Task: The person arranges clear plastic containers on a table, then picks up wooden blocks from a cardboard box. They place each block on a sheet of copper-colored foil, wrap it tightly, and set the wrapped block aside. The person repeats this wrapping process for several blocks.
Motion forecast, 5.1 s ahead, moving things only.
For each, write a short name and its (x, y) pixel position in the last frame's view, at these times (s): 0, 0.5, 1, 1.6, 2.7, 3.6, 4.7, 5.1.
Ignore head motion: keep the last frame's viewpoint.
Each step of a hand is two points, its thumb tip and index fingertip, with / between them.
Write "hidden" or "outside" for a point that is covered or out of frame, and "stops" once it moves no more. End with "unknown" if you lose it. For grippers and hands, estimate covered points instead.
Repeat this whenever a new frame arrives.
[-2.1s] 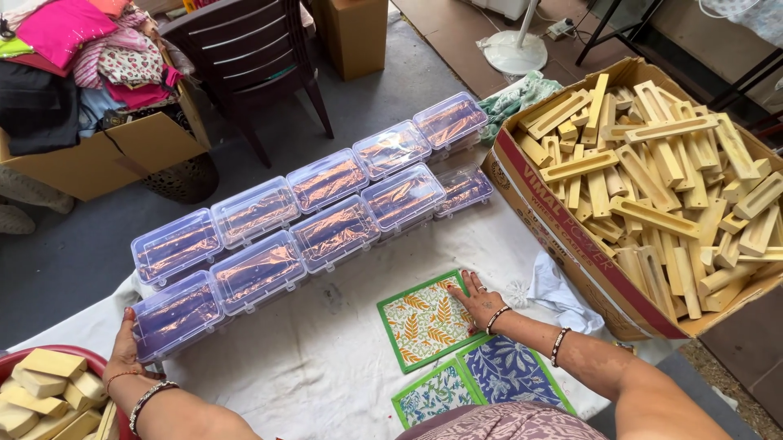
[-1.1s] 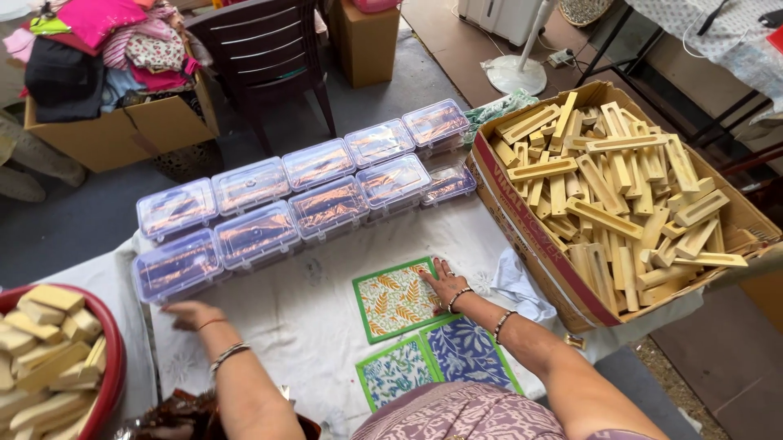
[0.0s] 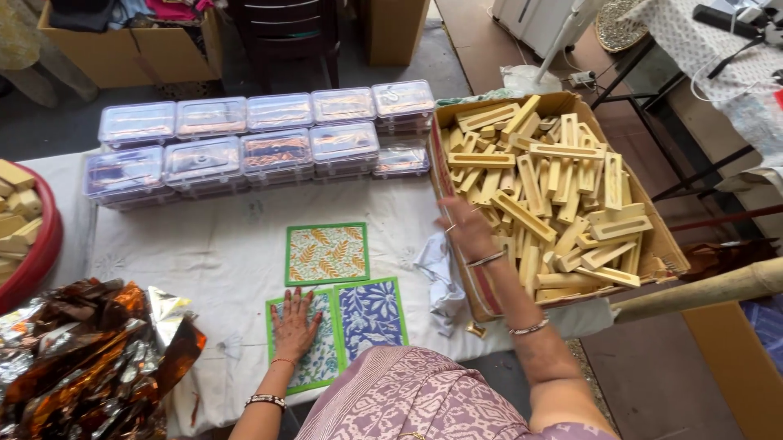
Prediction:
grooved wooden block: hidden (521, 183) (548, 142) (515, 134) (464, 180) (343, 280) (332, 291) (328, 300)
grooved wooden block: hidden hidden hidden hidden (476, 198) (242, 333) (216, 349) (216, 349)
pale blue wiping cloth: (439, 279) (439, 279) (439, 279) (439, 279) (439, 279) (439, 279) (415, 269) (393, 297)
left hand: (322, 314)/(311, 290) (322, 310)/(309, 292) (335, 316)/(318, 294) (334, 316)/(320, 296) (332, 315)/(320, 294) (337, 265)/(344, 253) (327, 303)/(322, 289) (335, 316)/(331, 309)
right hand: (436, 222)/(441, 204) (521, 196)/(533, 191) (549, 162)/(566, 136) (524, 153)/(529, 144) (469, 194)/(478, 189) (346, 267)/(346, 253) (422, 247)/(419, 241) (395, 314)/(394, 286)

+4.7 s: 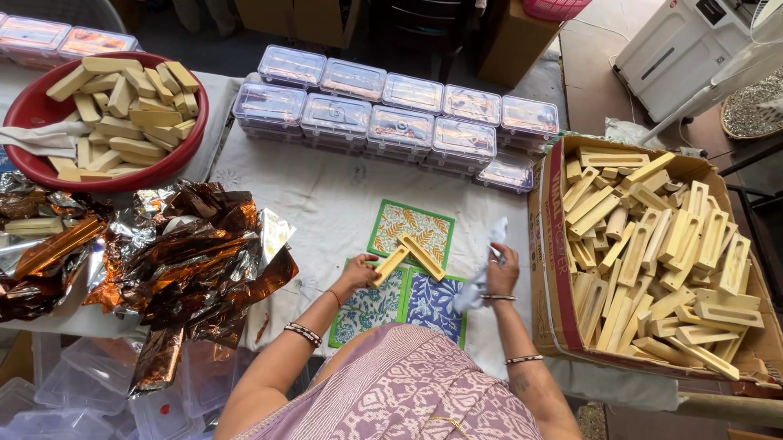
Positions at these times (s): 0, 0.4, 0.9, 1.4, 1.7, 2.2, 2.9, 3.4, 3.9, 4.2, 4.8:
grooved wooden block: (390, 264) (386, 270) (402, 263) (425, 249) (433, 272) (432, 301) (409, 251) (412, 247) (376, 231) (367, 244) (367, 244)
grooved wooden block: (422, 257) (422, 257) (422, 257) (422, 257) (422, 257) (422, 257) (422, 257) (422, 257) (412, 247) (393, 266) (409, 233)
pale blue wiping cloth: (482, 269) (453, 288) (414, 242) (454, 238) (430, 224) (429, 262) (433, 274) (433, 252) (430, 258) (409, 257) (392, 234)
left hand: (381, 274)/(379, 260) (387, 288)/(383, 280) (413, 282)/(415, 271) (418, 257)/(419, 266) (433, 270)/(426, 277) (422, 269)/(419, 265) (405, 255)/(408, 250) (400, 245)/(400, 257) (365, 249)/(355, 232) (401, 280)/(401, 264) (411, 244)/(420, 250)
right hand: (491, 251)/(490, 245) (446, 305)/(454, 278) (412, 251)/(414, 241) (459, 233)/(455, 231) (442, 220)/(440, 220) (440, 248)/(423, 265) (442, 263)/(445, 258) (438, 233)/(445, 236) (425, 268)/(429, 252) (412, 279)/(410, 259) (399, 258)/(399, 246)

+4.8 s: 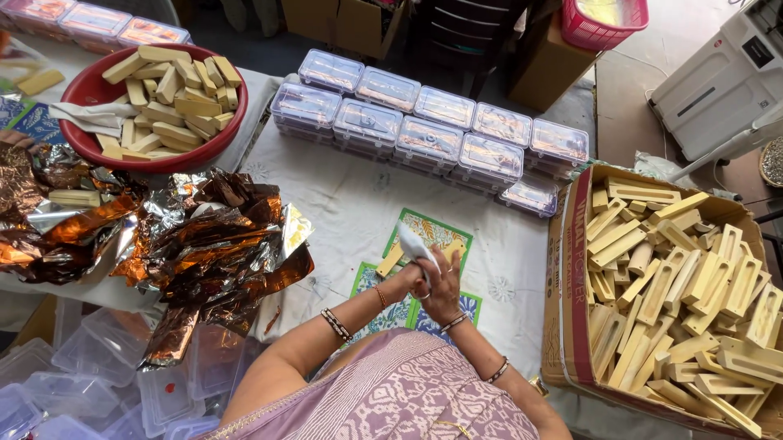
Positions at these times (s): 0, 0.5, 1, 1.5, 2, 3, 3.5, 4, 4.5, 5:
grooved wooden block: (391, 258) (391, 258) (391, 258) (391, 258) (424, 266) (428, 252) (424, 277) (421, 276) (425, 278) (436, 281)
grooved wooden block: (448, 253) (443, 239) (417, 251) (410, 265) (421, 274) (431, 247) (428, 270) (426, 271) (429, 273) (439, 277)
pale blue wiping cloth: (416, 248) (434, 259) (466, 279) (508, 285) (522, 319) stops
copper and silver foil sheet: hidden hidden hidden hidden hidden hidden hidden (235, 190) (233, 171) (381, 234)
left hand: (431, 260)/(439, 267) (436, 246)/(440, 243) (408, 238)/(404, 238) (393, 266)/(383, 247) (407, 285)/(404, 263) (424, 276)/(415, 243) (334, 219)/(330, 207) (281, 196)/(261, 192) (239, 161)/(242, 173) (429, 264)/(428, 257)
right hand: (419, 272)/(421, 261) (452, 253)/(437, 247) (454, 270)/(453, 270) (493, 287)/(505, 281) (433, 297)/(436, 268) (432, 271)/(440, 256) (446, 289)/(445, 272) (443, 289)/(443, 271) (444, 291)/(444, 272) (436, 247)/(428, 242)

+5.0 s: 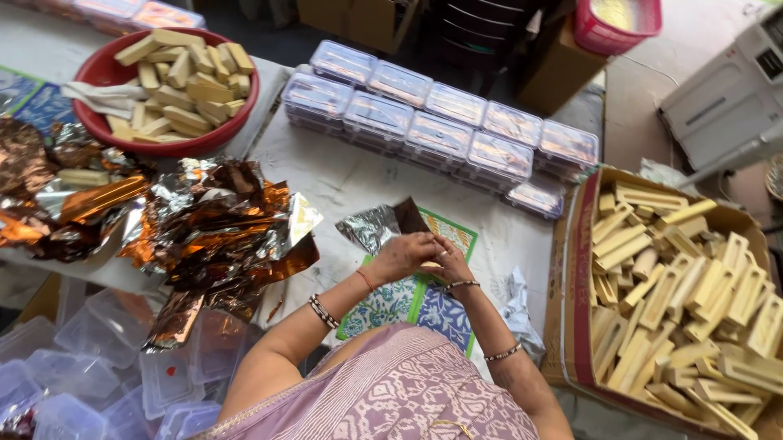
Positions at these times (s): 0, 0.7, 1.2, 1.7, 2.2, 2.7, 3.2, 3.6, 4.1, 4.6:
grooved wooden block: (438, 273) (452, 279) (452, 279) (444, 270) (490, 274) (504, 268) (426, 273) (428, 269) (425, 274) (424, 278)
grooved wooden block: (440, 269) (455, 275) (455, 275) (447, 267) (495, 273) (510, 267) (427, 269) (431, 264) (426, 269) (425, 274)
copper and silver foil sheet: (384, 225) (444, 235) (436, 238) (380, 226) (436, 233) (443, 246) (449, 244) (444, 248) stops
left hand: (432, 256)/(430, 249) (433, 292)/(427, 238) (433, 263)/(435, 267) (379, 245)/(365, 242) (419, 234)/(422, 237) (410, 245)/(408, 221) (397, 264)/(408, 234) (402, 266)/(402, 240) (408, 277)/(424, 249) (405, 283)/(420, 259)
right hand: (439, 239)/(431, 235) (474, 239)/(474, 231) (468, 241)/(462, 236) (460, 292)/(466, 275) (489, 292)/(502, 285) (500, 286)/(510, 283) (440, 289)/(446, 274) (442, 286)/(448, 269) (443, 288)/(438, 269) (445, 289)/(436, 269)

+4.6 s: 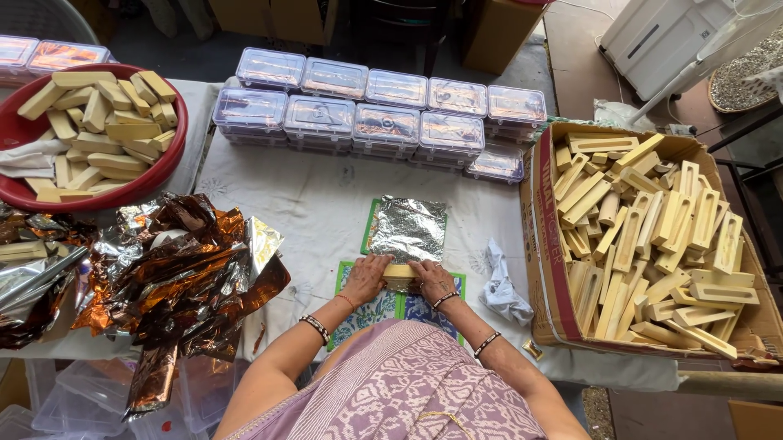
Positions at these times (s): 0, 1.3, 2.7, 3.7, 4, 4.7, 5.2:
grooved wooden block: (399, 274) (401, 258) hidden hidden hidden hidden hidden
left hand: (381, 282)/(392, 255) (387, 256)/(385, 254) (382, 258)/(389, 244) (382, 246)/(387, 235) (386, 252)/(382, 240) (378, 240)/(386, 224) (380, 253)/(388, 242)
right hand: (422, 278)/(409, 261) (415, 265)/(414, 249) (417, 250)/(416, 247) (416, 249)/(408, 239) (413, 251)/(409, 240) (417, 245)/(415, 238) (416, 258)/(414, 244)

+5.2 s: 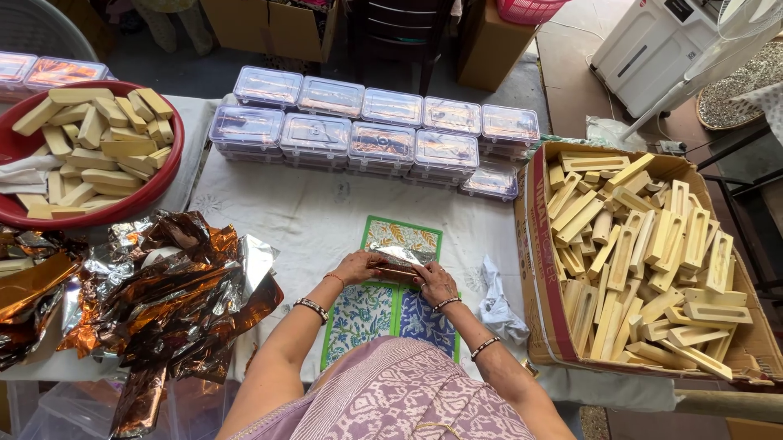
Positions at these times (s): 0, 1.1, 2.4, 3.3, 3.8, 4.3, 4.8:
copper and silver foil sheet: (398, 262) (399, 272) (401, 266) (421, 245) (409, 257) (406, 270) (484, 234)
left hand: (380, 273)/(387, 262) (383, 268)/(385, 260) (379, 270)/(393, 258) (422, 253)/(422, 237) (414, 259)/(402, 246) (393, 255)/(389, 249) (351, 264)/(354, 260)
right hand: (415, 278)/(413, 265) (418, 272)/(418, 267) (417, 274)/(419, 261) (447, 257)/(433, 248) (421, 287)/(429, 260) (431, 288)/(425, 277) (493, 241)/(481, 241)

